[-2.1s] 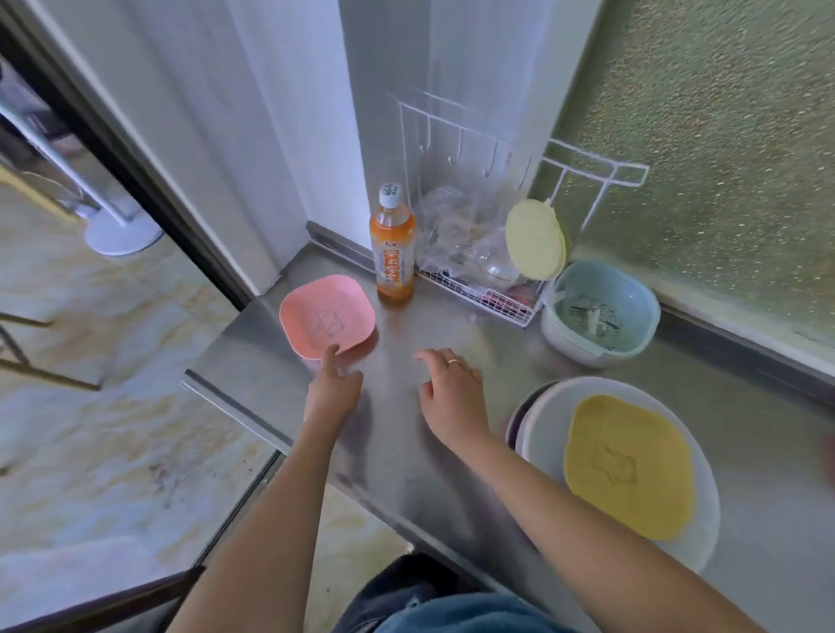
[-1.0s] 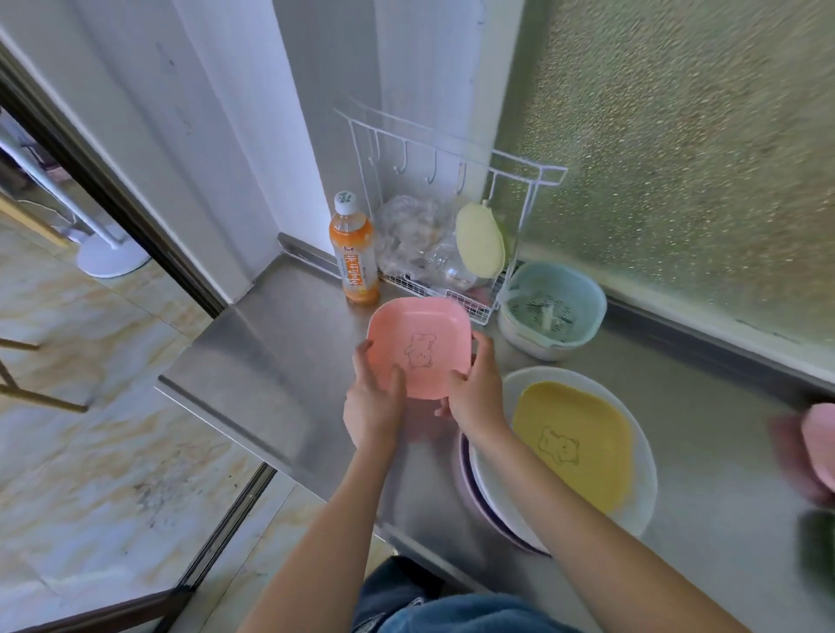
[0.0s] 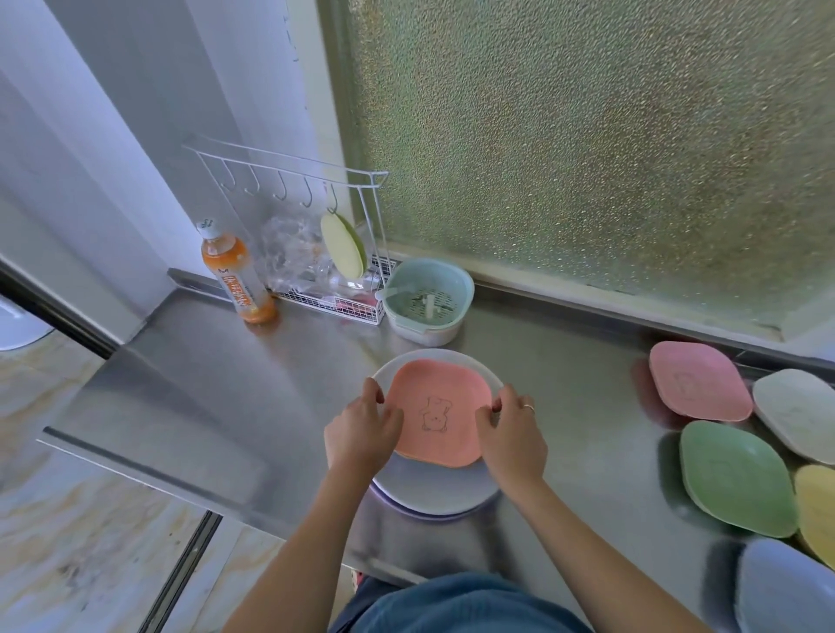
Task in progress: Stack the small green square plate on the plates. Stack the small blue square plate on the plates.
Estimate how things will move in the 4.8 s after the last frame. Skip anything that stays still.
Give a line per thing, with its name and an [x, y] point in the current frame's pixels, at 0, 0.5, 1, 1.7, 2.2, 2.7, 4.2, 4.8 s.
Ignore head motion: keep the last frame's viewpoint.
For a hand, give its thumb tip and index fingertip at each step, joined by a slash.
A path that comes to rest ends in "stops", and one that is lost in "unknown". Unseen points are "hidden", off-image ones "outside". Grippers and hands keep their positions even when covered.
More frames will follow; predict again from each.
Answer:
small pink square plate: [438, 412] [580, 436] [580, 436] [580, 436] [580, 436] [580, 436] hidden hidden
small green square plate: [737, 478] [737, 478] [737, 478] [749, 471] [748, 474] [649, 425] [607, 439] hidden
small grey-blue square plate: [788, 591] [788, 591] [788, 591] [788, 591] [788, 591] [788, 591] [744, 515] [609, 428]
stack of large round plates: [436, 441] [444, 436] [542, 449] [592, 465] stops
left hand: [387, 406]/[377, 404] [376, 383]/[377, 371] [474, 394]/[469, 375] [519, 407]/[514, 379] [518, 409]/[512, 383] [529, 395]/[519, 370] [558, 414]/[578, 373] [565, 372]/[589, 394]
right hand: [490, 406]/[497, 406] [526, 421]/[523, 399] [634, 449]/[633, 424] [722, 483]/[711, 474] [729, 505]/[717, 511] [674, 476]/[693, 501] [706, 533]/[706, 539] [618, 484]/[621, 486]

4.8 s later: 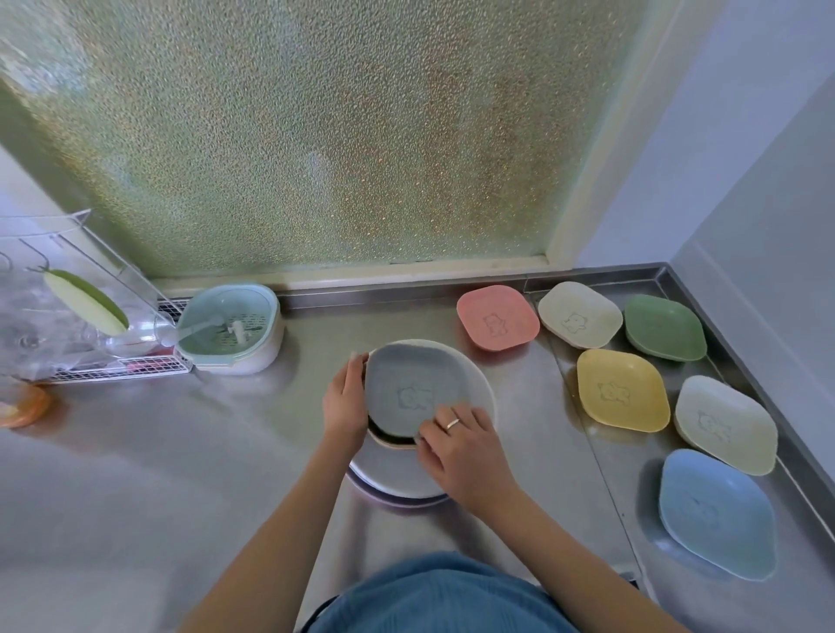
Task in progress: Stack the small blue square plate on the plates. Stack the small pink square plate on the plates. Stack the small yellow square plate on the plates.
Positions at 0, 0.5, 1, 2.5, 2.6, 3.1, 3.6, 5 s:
small grey-blue square plate: [416, 389] [418, 396] [418, 421] [418, 421] [418, 421] hidden hidden hidden
small pink square plate: [497, 317] [497, 317] [497, 314] [413, 366] [413, 374] [416, 393] [551, 373] [551, 373]
stack of large round plates: [417, 428] [417, 428] [417, 428] [417, 428] [417, 428] [417, 428] [411, 424] [513, 406]
left hand: [358, 354]/[384, 366] [366, 374]/[377, 372] [339, 361]/[344, 363] [375, 344]/[386, 329] [371, 359]/[375, 336] [370, 387]/[381, 353] [362, 379]/[357, 376] [493, 386]/[468, 348]
right hand: [424, 438]/[430, 438] [415, 441]/[422, 434] [487, 342]/[496, 326] [452, 382]/[476, 398] [451, 390]/[473, 409] [460, 396]/[468, 425] [459, 378]/[463, 359] [632, 420]/[644, 401]

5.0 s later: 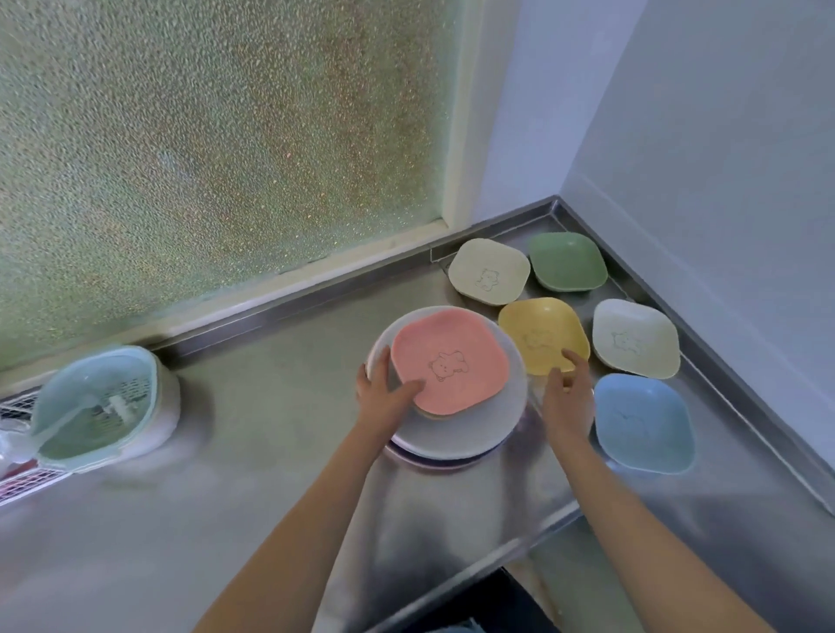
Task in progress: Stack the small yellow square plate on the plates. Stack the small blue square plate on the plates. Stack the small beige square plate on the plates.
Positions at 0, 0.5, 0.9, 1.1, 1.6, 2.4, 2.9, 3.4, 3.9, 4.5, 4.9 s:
small yellow square plate: [543, 334] [546, 337] [528, 306] [460, 350] [452, 361] [452, 361] [452, 361] hidden hidden hidden hidden
small light blue square plate: [643, 423] [643, 423] [643, 423] [643, 423] [643, 423] [558, 346] [443, 348] [440, 367] [443, 373] [443, 373] hidden
small beige square plate: [489, 271] [489, 271] [489, 271] [489, 271] [489, 271] [489, 271] [489, 271] [489, 271] [486, 275] [446, 290] [448, 355]
left hand: [421, 380]/[387, 346] [419, 382]/[395, 349] [420, 376]/[399, 355] [402, 351]/[388, 344] [403, 384]/[382, 334] [405, 382]/[385, 333] [382, 340]/[403, 334] [385, 345]/[404, 332] [396, 336]/[405, 346] [385, 336]/[408, 335] [390, 339]/[407, 338]
right hand: [557, 369]/[564, 347] [540, 385]/[537, 378] [540, 346]/[539, 346] [480, 396]/[477, 392] [513, 374]/[518, 349] [551, 384]/[543, 357] [470, 392]/[440, 388] [480, 328]/[466, 326] [497, 312]/[481, 303] [495, 327]/[476, 321] [493, 392]/[475, 382]

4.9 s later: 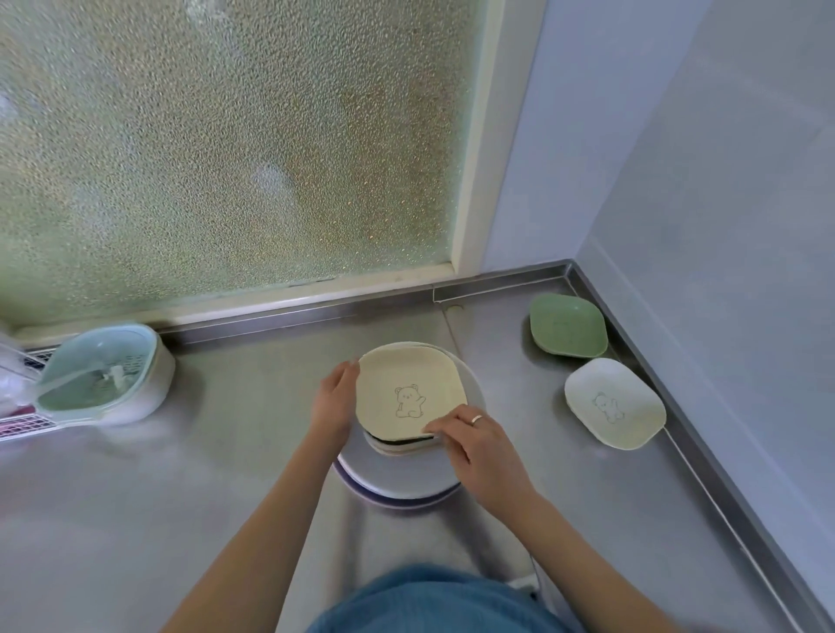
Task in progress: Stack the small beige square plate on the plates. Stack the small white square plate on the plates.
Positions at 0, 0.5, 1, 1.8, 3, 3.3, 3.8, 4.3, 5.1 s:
small white square plate: [614, 403] [614, 403] [599, 400] [409, 383] [412, 394] [412, 394] [412, 394] hidden hidden
small green square plate: [568, 325] [568, 325] [568, 325] [568, 325] [569, 327] [526, 328] [463, 307] [409, 380] [412, 387]
left hand: [357, 363]/[374, 366] [361, 371]/[376, 357] [360, 367]/[373, 356] [354, 375]/[371, 371] [356, 361]/[358, 379] [357, 359]/[354, 380] [353, 370]/[366, 383] [336, 374]/[362, 380] [357, 367]/[363, 351]
right hand: [441, 436]/[426, 422] [539, 391]/[551, 369] [569, 421]/[561, 411] [405, 459]/[394, 433] [509, 337]/[531, 318] [515, 348]/[510, 350] [475, 335]/[465, 337] [431, 426]/[421, 425] [426, 366]/[441, 332]

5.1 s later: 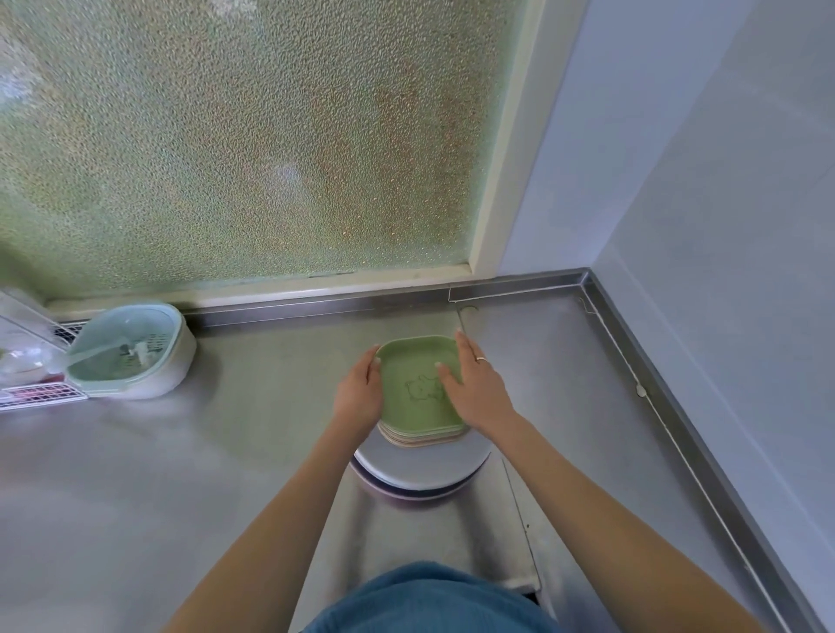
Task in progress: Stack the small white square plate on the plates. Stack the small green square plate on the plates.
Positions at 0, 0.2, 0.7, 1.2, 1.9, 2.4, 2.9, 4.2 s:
small green square plate: [421, 385] [310, 364] [310, 364] [310, 364] [310, 364] [310, 364] [305, 350] [306, 359]
stack of large round plates: [421, 426] [421, 426] [413, 417] [308, 390] [255, 369] [251, 368] [233, 363] [233, 363]
left hand: [374, 358]/[380, 344] [344, 377]/[330, 357] [346, 413]/[336, 381] [246, 388]/[232, 366] [190, 364]/[184, 339] [189, 370]/[187, 345] [199, 345]/[187, 331] [193, 317]/[206, 297]
right hand: [441, 361]/[458, 330] [491, 366]/[502, 348] [478, 392]/[470, 380] [372, 355]/[372, 347] [324, 346]/[329, 337] [324, 346]/[326, 328] [276, 283]/[256, 285] [293, 308]/[280, 303]

